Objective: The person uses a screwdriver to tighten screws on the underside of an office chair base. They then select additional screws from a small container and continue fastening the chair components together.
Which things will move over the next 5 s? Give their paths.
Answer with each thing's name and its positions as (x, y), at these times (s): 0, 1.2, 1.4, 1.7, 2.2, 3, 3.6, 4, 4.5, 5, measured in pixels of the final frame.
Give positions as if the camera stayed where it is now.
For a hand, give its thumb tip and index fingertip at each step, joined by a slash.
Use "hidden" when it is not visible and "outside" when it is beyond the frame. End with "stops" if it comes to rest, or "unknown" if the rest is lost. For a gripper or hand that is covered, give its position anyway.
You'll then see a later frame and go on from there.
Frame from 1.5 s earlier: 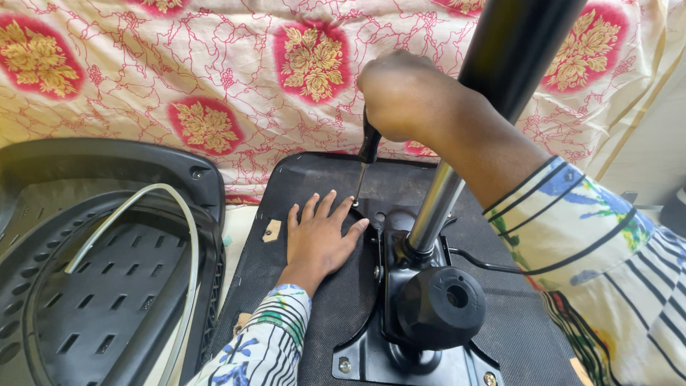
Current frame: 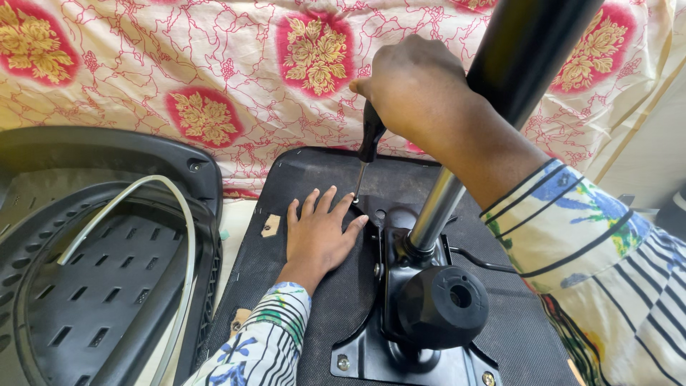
left hand: (364, 220)/(349, 194) (363, 219)/(347, 194) (362, 218)/(346, 195) (361, 215)/(332, 189) stops
right hand: (354, 96)/(396, 93) (377, 101)/(385, 100) (383, 96)/(373, 84) (360, 92)/(404, 91) (390, 95)/(390, 97) (354, 86)/(397, 94) (389, 97)/(390, 87) (356, 93)/(357, 71) (354, 96)/(397, 91) (382, 101)/(395, 100)

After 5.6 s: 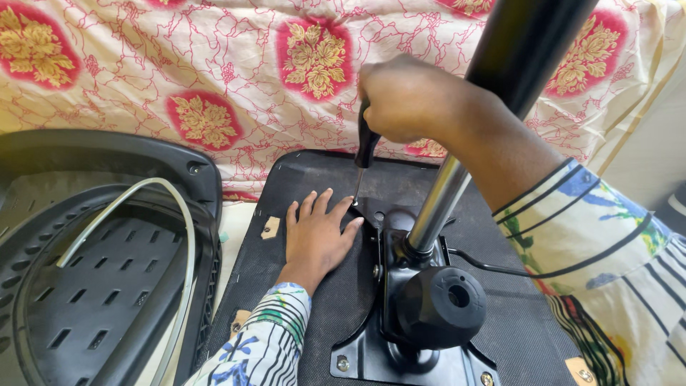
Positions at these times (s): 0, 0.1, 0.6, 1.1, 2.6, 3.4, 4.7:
black-handled screwdriver: (366, 147) (371, 146) (364, 148) (373, 147) (361, 144) (365, 149) (393, 190)
left hand: (359, 222)/(348, 198) (359, 222)/(348, 198) (358, 223)/(347, 198) (358, 221)/(348, 197) (358, 222)/(347, 197) (355, 222)/(345, 198) (352, 196)/(357, 188)
right hand: (378, 112)/(381, 102) (364, 111)/(402, 108) (376, 121)/(368, 110) (377, 123)/(393, 115) (370, 108)/(349, 94) (347, 163)/(354, 136) (407, 208)/(451, 182)

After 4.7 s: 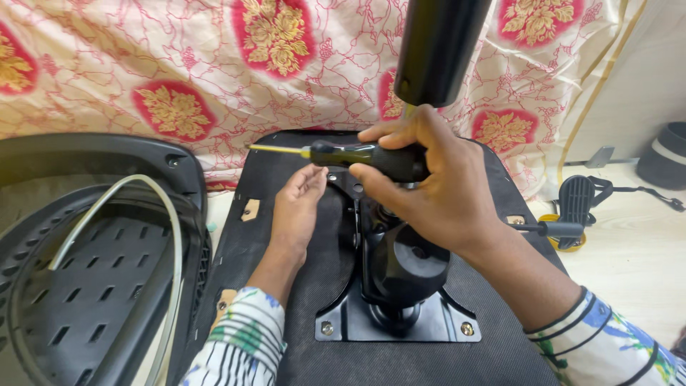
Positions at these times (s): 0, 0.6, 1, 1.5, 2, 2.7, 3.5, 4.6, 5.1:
black-handled screwdriver: (343, 157) (376, 145) (421, 158) (491, 210) (526, 266) (521, 276) (499, 285) (502, 296) (502, 296)
left hand: (323, 171)/(330, 163) (416, 152)/(391, 127) (522, 183)/(481, 136) (636, 236)/(595, 209) (677, 265)/(614, 242) (605, 299)/(581, 261) (621, 284)/(613, 261) (414, 268)/(352, 263) (408, 268)/(355, 271)
right hand: (360, 173)/(398, 143) (428, 205)/(440, 157) (503, 240)/(513, 190) (612, 255)/(603, 242) (645, 274)/(647, 235) (624, 271)/(618, 261) (600, 273)/(583, 255) (556, 217)/(543, 190) (561, 220)/(552, 189)

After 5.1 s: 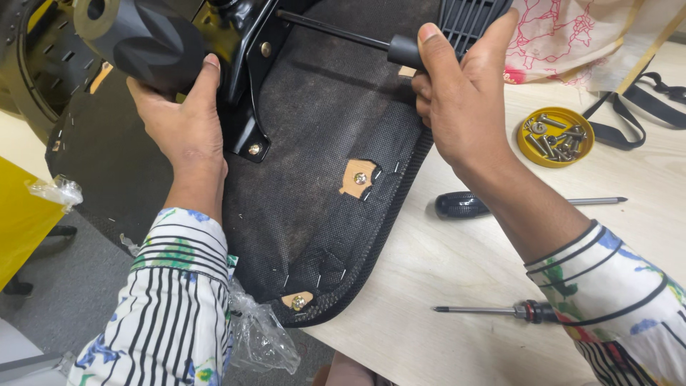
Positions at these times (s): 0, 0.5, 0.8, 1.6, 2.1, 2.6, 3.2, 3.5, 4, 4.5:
silver screw: hidden hidden hidden hidden hidden hidden (542, 99) (551, 90) (568, 75) (549, 93)
silver screw: hidden hidden hidden hidden hidden (567, 80) (567, 80) (568, 78) (615, 60) (558, 90)
left hand: (211, 61)/(164, 53) (381, 110)/(314, 80) (478, 117)/(478, 92) (549, 118)/(537, 95) (548, 119)/(537, 106) (545, 108)/(538, 104) (535, 109)/(523, 101) (545, 100)/(535, 91) (564, 59)/(569, 57) (546, 61)/(562, 72)
right hand: (427, 34)/outside (412, 81)/outside (465, 116)/(466, 65) (561, 116)/(563, 97) (554, 119)/(559, 105) (565, 118)/(564, 109) (568, 109)/(569, 101) (586, 87)/(590, 73) (629, 45)/(632, 34) (622, 84)/(612, 75)

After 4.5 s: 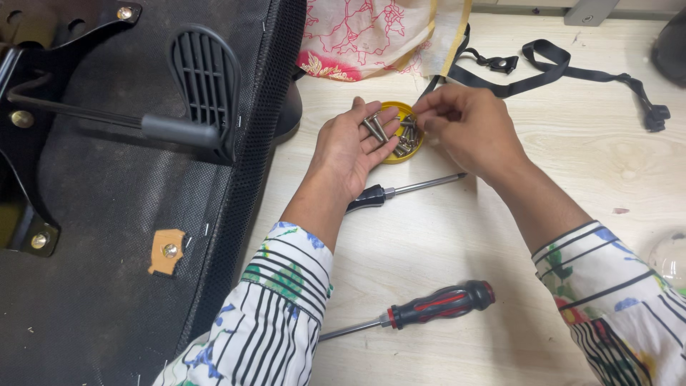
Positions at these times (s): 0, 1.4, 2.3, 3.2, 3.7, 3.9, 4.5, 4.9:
silver screw: (372, 130) (372, 125) (409, 103) (368, 119) (366, 118) (367, 117) (343, 151) (313, 198)
silver screw: (379, 127) (382, 123) (413, 113) (377, 117) (376, 116) (376, 115) (351, 155) (317, 205)
silver screw: hidden hidden hidden hidden (399, 127) (386, 117) (350, 144) (315, 190)
left hand: (360, 102)/(381, 108) (381, 133)/(378, 97) (409, 119)/(408, 90) (353, 109)/(379, 101) (355, 110)/(375, 103) (352, 107)/(374, 98) (330, 130)/(349, 126) (300, 166)/(323, 166)
right hand: (422, 123)/(415, 113) (408, 153)/(412, 144) (425, 110)/(416, 109) (409, 153)/(406, 147) (402, 134)/(398, 127) (398, 118)/(396, 112) (391, 168)/(391, 158) (370, 254)/(366, 211)

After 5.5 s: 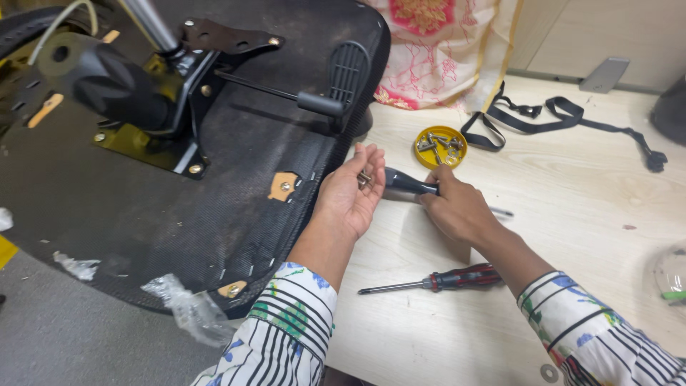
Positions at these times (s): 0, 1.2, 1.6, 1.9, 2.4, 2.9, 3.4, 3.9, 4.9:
black-handled screwdriver: (431, 189) (185, 115) (188, 115) (190, 102) (199, 97) (198, 93) (197, 89) (178, 37) outside
silver screw: (362, 178) hidden hidden hidden hidden hidden (165, 121) stops
silver screw: (364, 183) hidden hidden hidden hidden hidden hidden (149, 111) (149, 111)
silver screw: (366, 174) hidden hidden (142, 90) (142, 85) (144, 79) (145, 73) (144, 65) (143, 50)
left hand: (360, 144)/(377, 149) (145, 107)/(155, 91) (150, 99)/(161, 82) (157, 91)/(161, 75) (165, 97)/(167, 91) (167, 96)/(166, 82) (142, 73)/(151, 71) (126, 62)/(136, 62) (143, 54)/(143, 47)
right hand: (422, 199)/(433, 186) (134, 117)/(149, 132) (134, 105)/(149, 118) (142, 83)/(150, 98) (150, 76)/(162, 91) (148, 73)/(163, 87) (142, 72)/(153, 87) (111, 22)/(126, 36) outside

